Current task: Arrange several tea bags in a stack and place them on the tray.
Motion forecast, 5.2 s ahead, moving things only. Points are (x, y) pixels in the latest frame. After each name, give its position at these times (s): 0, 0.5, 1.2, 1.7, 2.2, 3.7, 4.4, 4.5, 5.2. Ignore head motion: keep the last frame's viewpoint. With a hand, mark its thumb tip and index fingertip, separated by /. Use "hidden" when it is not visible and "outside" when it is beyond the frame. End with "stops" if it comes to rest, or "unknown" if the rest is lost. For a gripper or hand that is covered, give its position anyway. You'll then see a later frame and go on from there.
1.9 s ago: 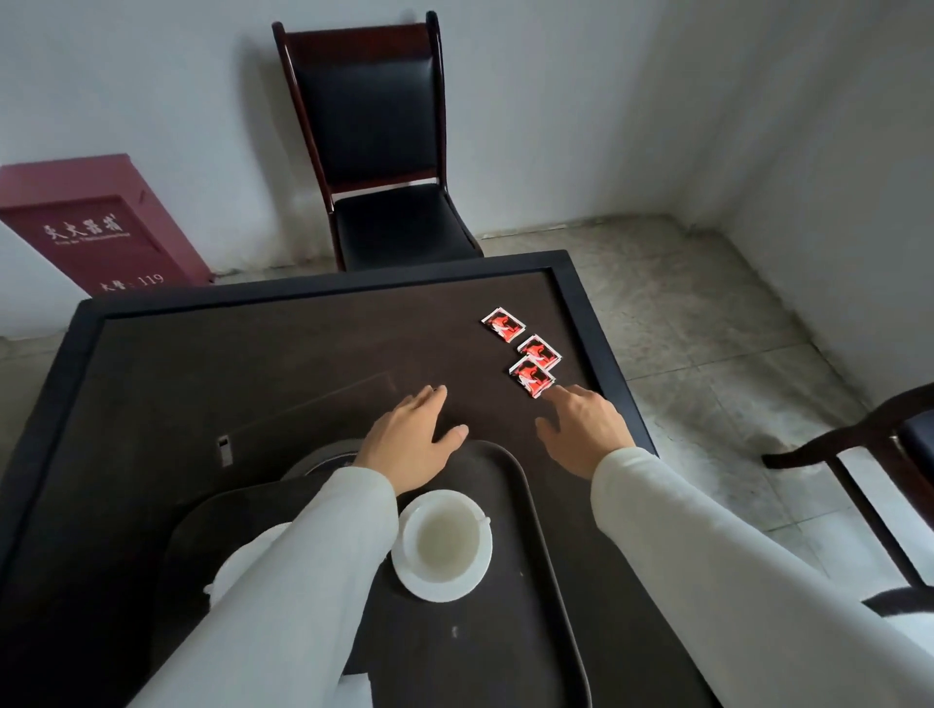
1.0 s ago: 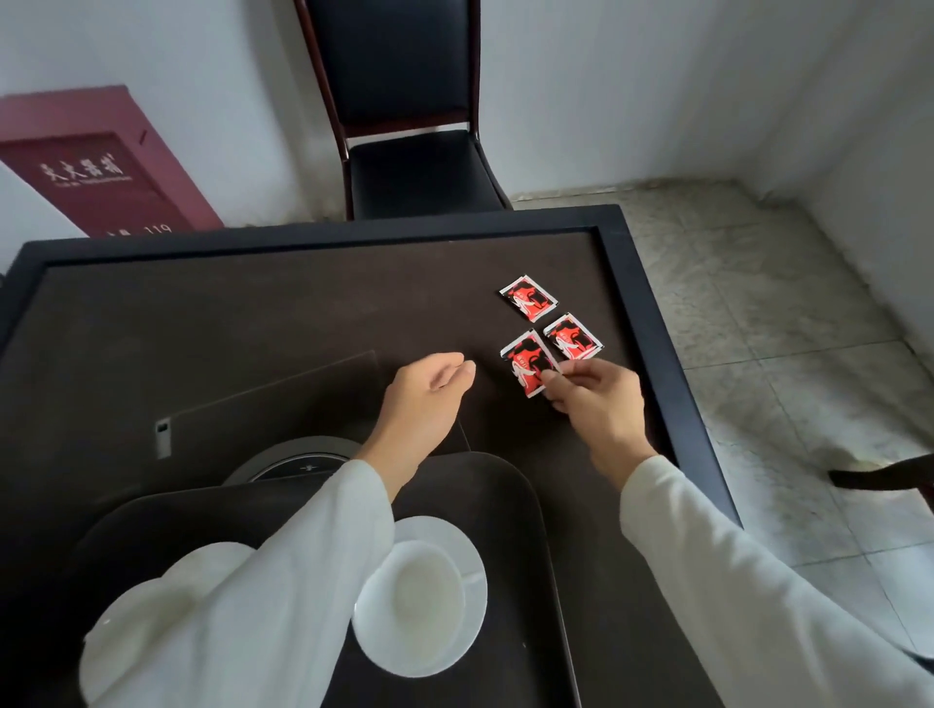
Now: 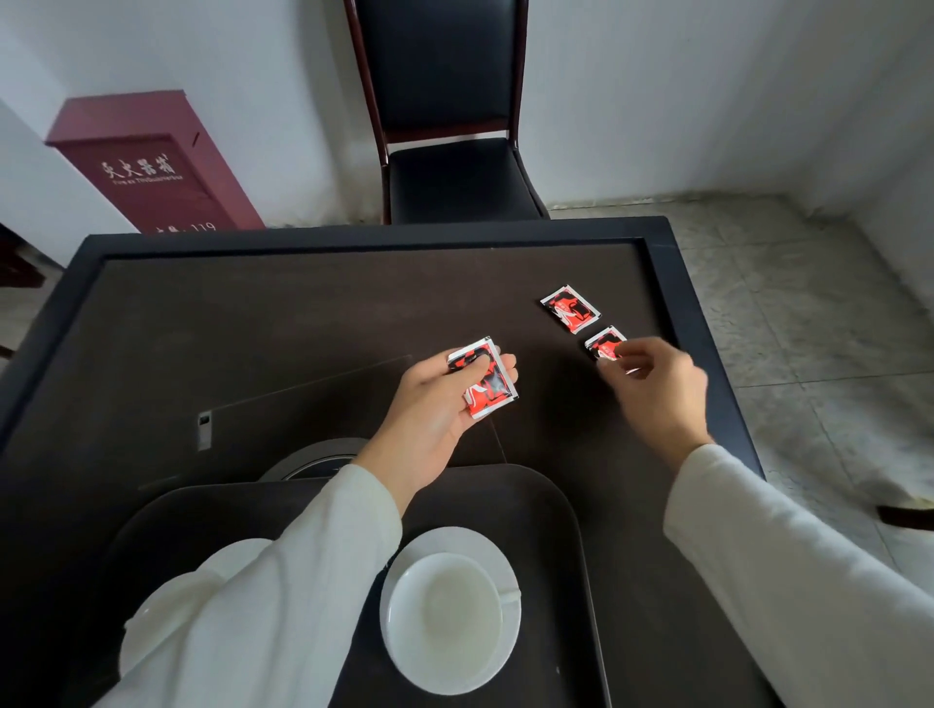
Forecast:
red and black tea bag: (609, 346) (604, 361) (575, 356) (510, 380) (501, 364) (494, 357) hidden hidden hidden
red and black tea bag: (571, 309) (571, 309) (571, 309) (571, 309) (571, 309) (545, 334) (494, 356) (492, 357) (486, 387)
left hand: (490, 365)/(493, 348) (487, 367)/(488, 352) (489, 366)/(488, 353) (495, 350)/(494, 347) (505, 358)/(506, 342) (492, 332)/(486, 328) (491, 347)/(493, 337) (489, 348)/(492, 336) (469, 370)/(483, 356)
right hand: (600, 358)/(614, 355) (613, 359)/(627, 356) (575, 353)/(581, 356) (521, 377)/(522, 374) (523, 344)/(538, 351) (553, 351)/(557, 355) (506, 364)/(520, 366) (500, 365)/(520, 359) (459, 414)/(490, 358)

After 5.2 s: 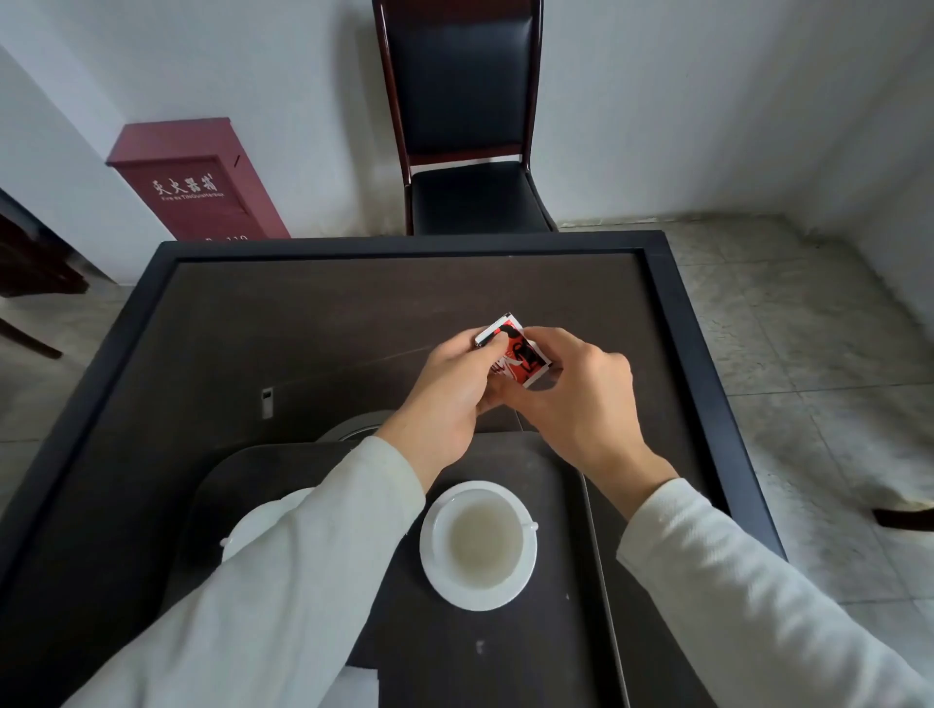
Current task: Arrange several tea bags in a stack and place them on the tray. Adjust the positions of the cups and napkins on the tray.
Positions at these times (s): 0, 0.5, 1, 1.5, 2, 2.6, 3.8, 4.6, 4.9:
red and black tea bag: (514, 352) (506, 480) outside outside outside outside hidden outside outside
white teacup: (257, 531) (257, 531) (257, 531) (257, 531) (257, 531) (257, 531) (257, 531) (279, 550) (298, 545)
left hand: (500, 341)/(509, 332) (478, 453)/(490, 441) (519, 658)/(526, 657) outside/(558, 695) outside/(543, 688) outside/(541, 680) (219, 627)/(203, 603) (201, 592)/(207, 542) (207, 568)/(221, 532)
right hand: (493, 370)/(517, 330) (490, 510)/(508, 444) outside/(551, 693) outside/(566, 695) outside/(573, 691) outside/(568, 666) (299, 538)/(305, 503) (297, 555)/(295, 537) (319, 562)/(324, 547)

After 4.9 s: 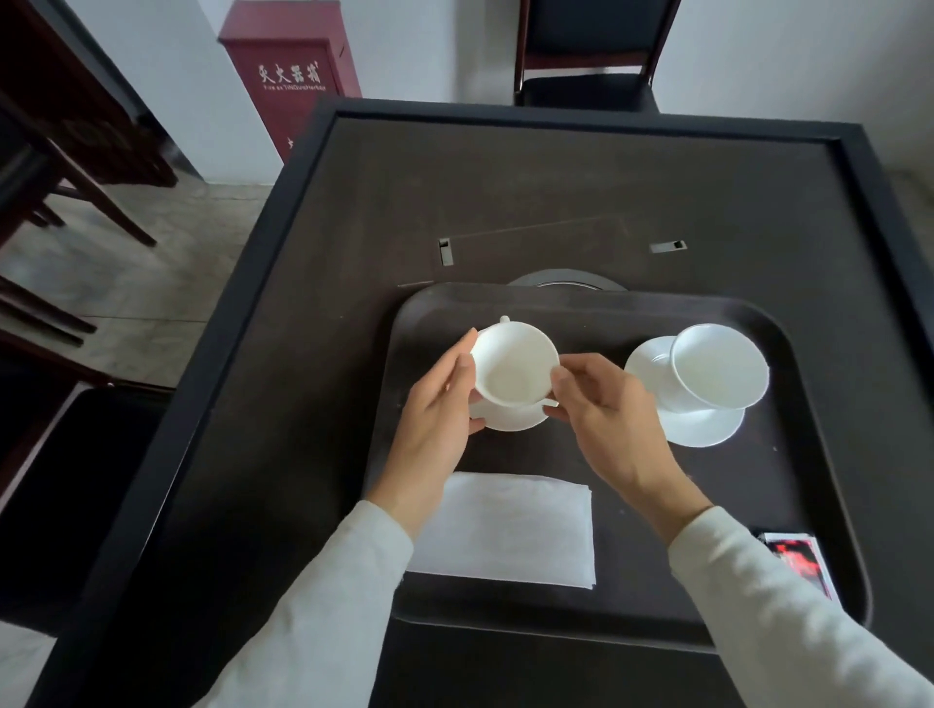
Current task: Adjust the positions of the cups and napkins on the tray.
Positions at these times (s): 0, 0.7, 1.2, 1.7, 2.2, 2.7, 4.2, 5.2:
left hand: (471, 349)/(483, 319) (474, 354)/(486, 315) (468, 344)/(470, 308) (663, 286)/(667, 254) (684, 325)/(708, 306) (673, 372)/(690, 336) (703, 386)/(667, 338) (462, 367)/(462, 331)
right hand: (560, 369)/(551, 364) (555, 372)/(541, 359) (567, 371)/(553, 355) (761, 374)/(781, 353) (777, 392)/(781, 363) (766, 371)/(750, 352) (798, 343)/(740, 367) (495, 413)/(559, 317)

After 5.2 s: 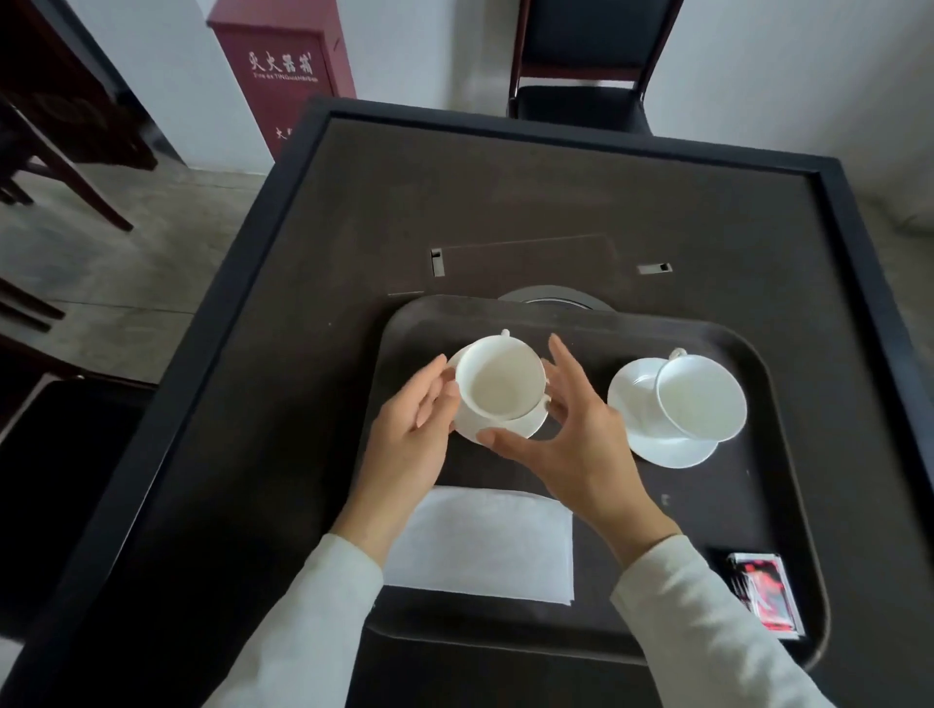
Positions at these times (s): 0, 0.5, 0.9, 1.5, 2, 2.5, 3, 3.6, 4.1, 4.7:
left hand: (453, 385)/(454, 348) (429, 557)/(455, 519) (424, 579)/(444, 522) (418, 583)/(441, 512) (568, 586)/(567, 528) (745, 601)/(725, 552) (758, 606)/(746, 563) (768, 602)/(751, 575) (768, 604)/(753, 585) (774, 605)/(754, 584)
right hand: (484, 433)/(549, 339) (510, 572)/(519, 507) (533, 589)/(543, 522) (544, 595)/(550, 517) (704, 567)/(703, 523) (775, 609)/(762, 544) (777, 613)/(763, 557) (782, 639)/(770, 562) (779, 645)/(773, 569) (780, 641)/(766, 564)

